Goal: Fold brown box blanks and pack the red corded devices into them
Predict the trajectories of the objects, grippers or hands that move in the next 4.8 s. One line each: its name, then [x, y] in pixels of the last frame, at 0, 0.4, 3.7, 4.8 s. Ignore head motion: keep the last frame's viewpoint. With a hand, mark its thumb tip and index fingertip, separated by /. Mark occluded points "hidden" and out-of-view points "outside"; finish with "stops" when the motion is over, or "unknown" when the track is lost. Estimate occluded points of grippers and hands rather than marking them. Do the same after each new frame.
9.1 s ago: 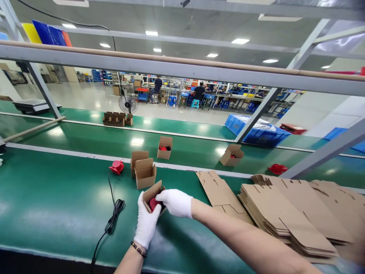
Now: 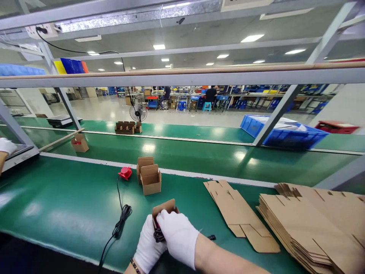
brown cardboard box: [164, 215] [164, 217] [174, 221] [167, 199]
red corded device: [160, 226] [159, 215] [178, 228] [166, 200]
left hand: [167, 227]/[162, 218] [161, 223]/[159, 221] [175, 232]/[158, 211] unknown
right hand: [173, 240]/[160, 223] [164, 251]/[155, 224] [179, 222]/[180, 232] [172, 220]/[175, 210]

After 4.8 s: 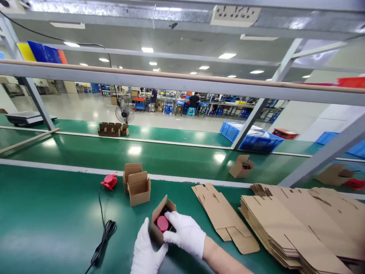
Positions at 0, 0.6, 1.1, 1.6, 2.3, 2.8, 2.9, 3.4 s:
brown cardboard box: [163, 220] [179, 159] stops
red corded device: [163, 223] [178, 158] stops
brown cardboard box: [222, 215] [222, 215] [220, 206] [170, 240] [166, 267] outside outside outside
right hand: [162, 232]/[165, 219] [186, 169]/[188, 164] [216, 186]/[220, 187] [188, 233]/[180, 216] [184, 248]/[173, 239] outside outside outside

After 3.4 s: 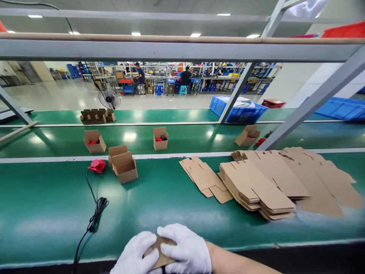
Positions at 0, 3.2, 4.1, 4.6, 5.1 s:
brown cardboard box: [161, 252] [134, 178] stops
red corded device: [261, 142] [261, 142] [241, 138] [131, 185] [160, 245]
right hand: outside/[164, 254] [191, 138]/[193, 136] [232, 136]/[225, 142] [159, 224]/[150, 228] [151, 199]/[147, 196]

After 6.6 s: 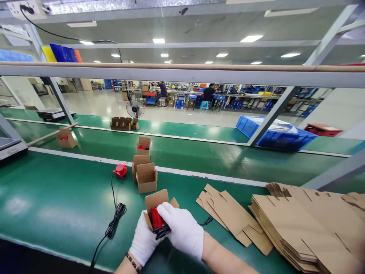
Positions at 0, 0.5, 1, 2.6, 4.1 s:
red corded device: [158, 217] [161, 223] [159, 221] [167, 226] [164, 220]
right hand: [171, 231]/[160, 217] [170, 259]/[153, 227] [166, 249]/[152, 225] [178, 241]/[174, 239] [174, 219]/[168, 222]

